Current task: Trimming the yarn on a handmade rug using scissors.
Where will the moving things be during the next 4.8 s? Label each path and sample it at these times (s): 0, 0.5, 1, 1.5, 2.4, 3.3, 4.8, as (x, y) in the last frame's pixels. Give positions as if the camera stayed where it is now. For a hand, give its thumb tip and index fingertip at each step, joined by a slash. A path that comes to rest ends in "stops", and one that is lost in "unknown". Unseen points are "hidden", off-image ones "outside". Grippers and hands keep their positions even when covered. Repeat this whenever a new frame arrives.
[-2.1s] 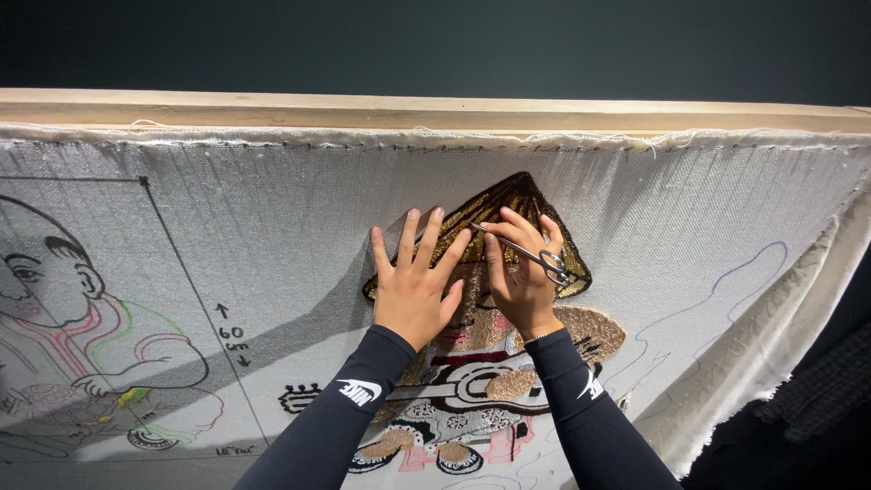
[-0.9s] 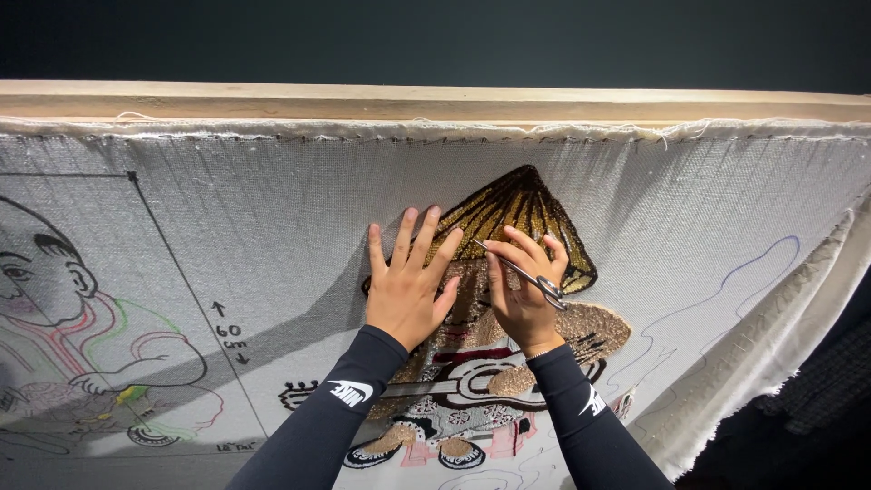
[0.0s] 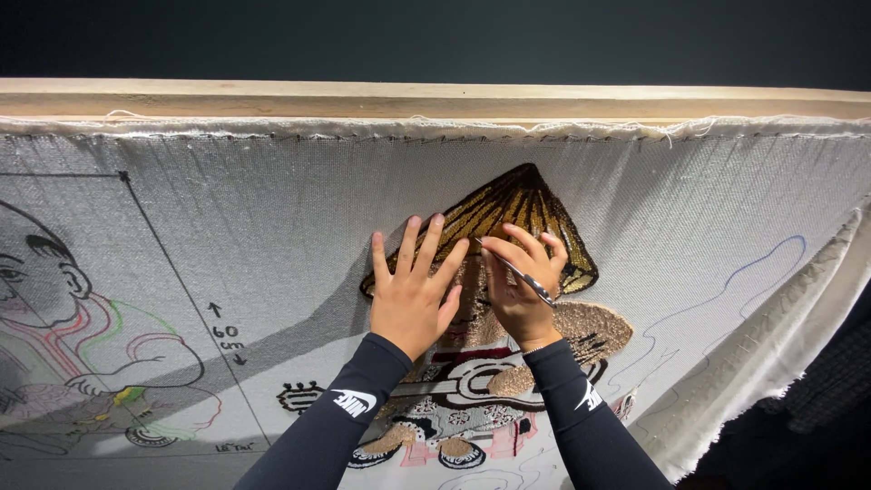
small metal scissors: (524, 276) (525, 280) (512, 285) (579, 312) (586, 298) (581, 287) (578, 284)
left hand: (456, 289)/(464, 239) (456, 292)/(465, 244) (444, 293)/(436, 251) (430, 290)/(404, 237) (504, 320)/(512, 262) (514, 308)/(524, 251) (513, 313)/(526, 257)
right hand: (486, 250)/(486, 243) (485, 256)/(485, 249) (480, 255)/(480, 247) (537, 289)/(538, 280) (550, 274)/(551, 264) (542, 265)/(542, 254) (538, 256)/(539, 248)

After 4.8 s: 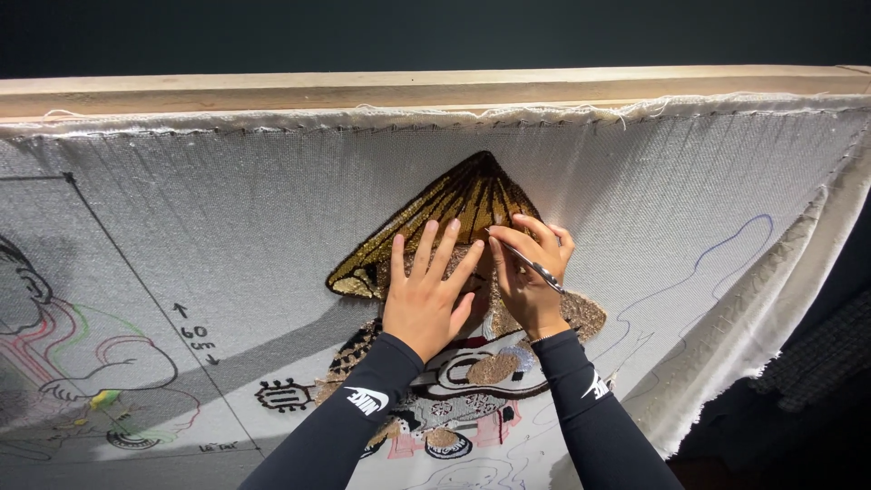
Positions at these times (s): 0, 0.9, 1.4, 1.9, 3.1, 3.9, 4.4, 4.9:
small metal scissors: (532, 265) (522, 282) (515, 268) (514, 270) (505, 282) (495, 283) (514, 278) (499, 286)
left hand: (471, 296)/(481, 240) (451, 306)/(461, 258) (454, 295)/(460, 243) (453, 298)/(461, 244) (449, 301)/(456, 248) stops
right hand: (493, 239)/(494, 231) (480, 258)/(478, 248) (475, 251)/(476, 243) (473, 252)/(474, 244) (469, 255)/(469, 247) (463, 257)/(463, 248) (473, 260)/(473, 251) (466, 258)/(467, 250)

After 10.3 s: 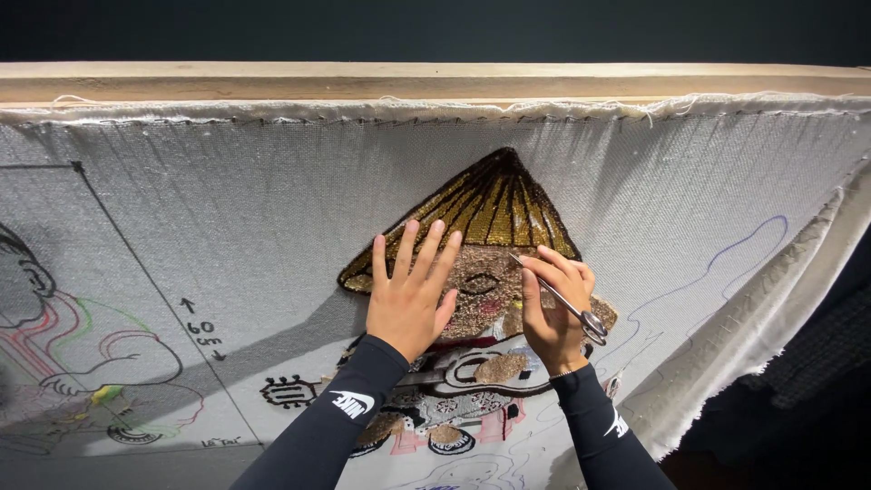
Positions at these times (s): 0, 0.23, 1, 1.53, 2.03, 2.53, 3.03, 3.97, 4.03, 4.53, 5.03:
small metal scissors: (565, 302) (562, 298) (548, 281) (536, 269) (544, 270) (548, 271) (538, 272) (548, 276) (547, 275) (542, 272) (542, 270)
left hand: (454, 293)/(459, 236) (465, 293)/(461, 234) (474, 297)/(480, 237) stops
right hand: (524, 272)/(523, 263) (522, 267)/(522, 256) (505, 255)/(505, 244) (493, 244)/(495, 235) stops

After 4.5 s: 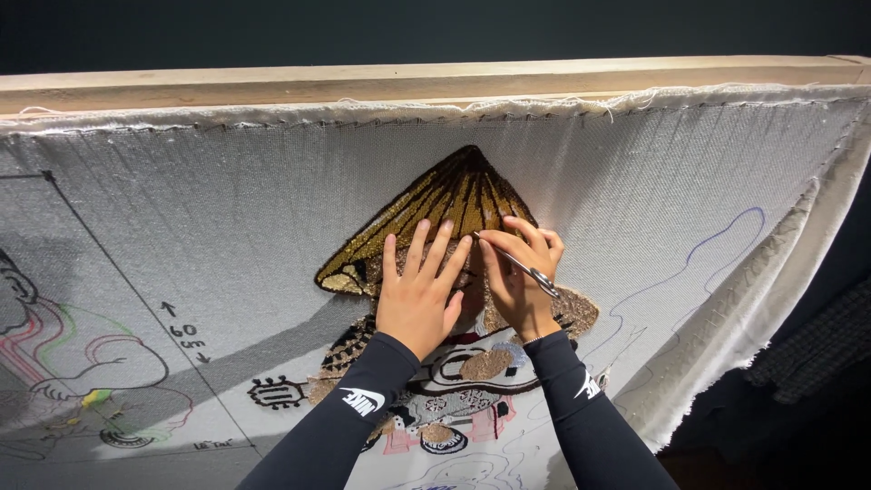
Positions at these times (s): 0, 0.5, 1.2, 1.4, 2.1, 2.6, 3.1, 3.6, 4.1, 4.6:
small metal scissors: (525, 268) (525, 266) (525, 274) (518, 272) (605, 298) (614, 301) (596, 287) (599, 292) (608, 294) (618, 302)
left hand: (460, 295)/(467, 236) (462, 295)/(468, 237) (461, 296)/(464, 241) (461, 296)/(464, 239) (467, 289)/(472, 235) (477, 292)/(474, 232) (495, 300)/(496, 238) (509, 303)/(528, 244) (512, 299)/(532, 240) (504, 305)/(516, 246)
right hand: (484, 245)/(485, 237) (484, 242)/(485, 234) (483, 248)/(482, 239) (475, 245)/(476, 237) (557, 265)/(560, 254) (569, 268)/(568, 258) (554, 259)/(554, 249) (555, 263)/(553, 254) (563, 263)/(560, 256) (577, 272)/(573, 265)

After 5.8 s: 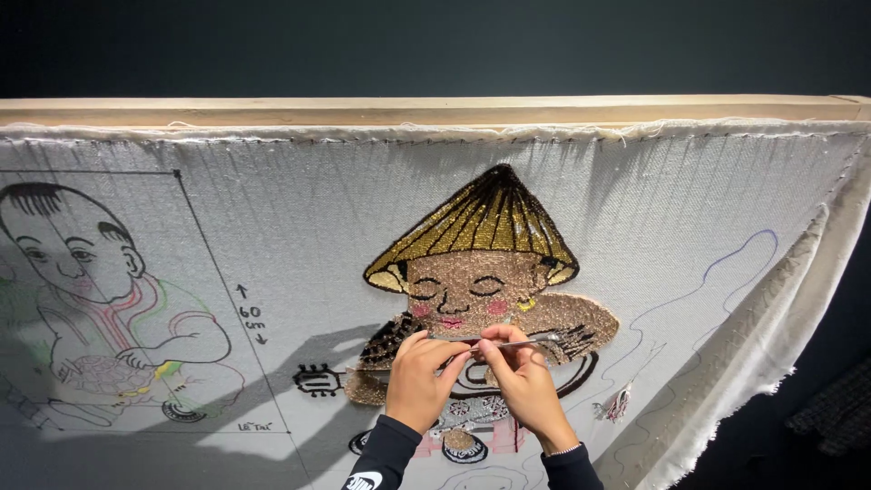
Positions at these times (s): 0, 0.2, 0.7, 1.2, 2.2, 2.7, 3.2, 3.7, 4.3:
small metal scissors: (520, 344) (508, 353) (481, 356) (508, 362) (504, 363) (504, 362) (501, 361) (504, 362) (473, 294)
left hand: (466, 357)/(464, 349) (451, 361)/(448, 353) (424, 365)/(416, 361) (397, 299)/(390, 294) (401, 314)/(394, 313) (398, 301)/(390, 304) (404, 312)/(391, 326) (414, 316)/(400, 325) (389, 266)/(366, 230)
right hand: (487, 344)/(481, 339) (471, 353)/(469, 345) (450, 361)/(451, 351) (472, 360)/(471, 355) (470, 362)/(471, 357) (471, 361)/(471, 355) (468, 359)/(468, 356) (471, 358)/(471, 355) (437, 289)/(436, 276)

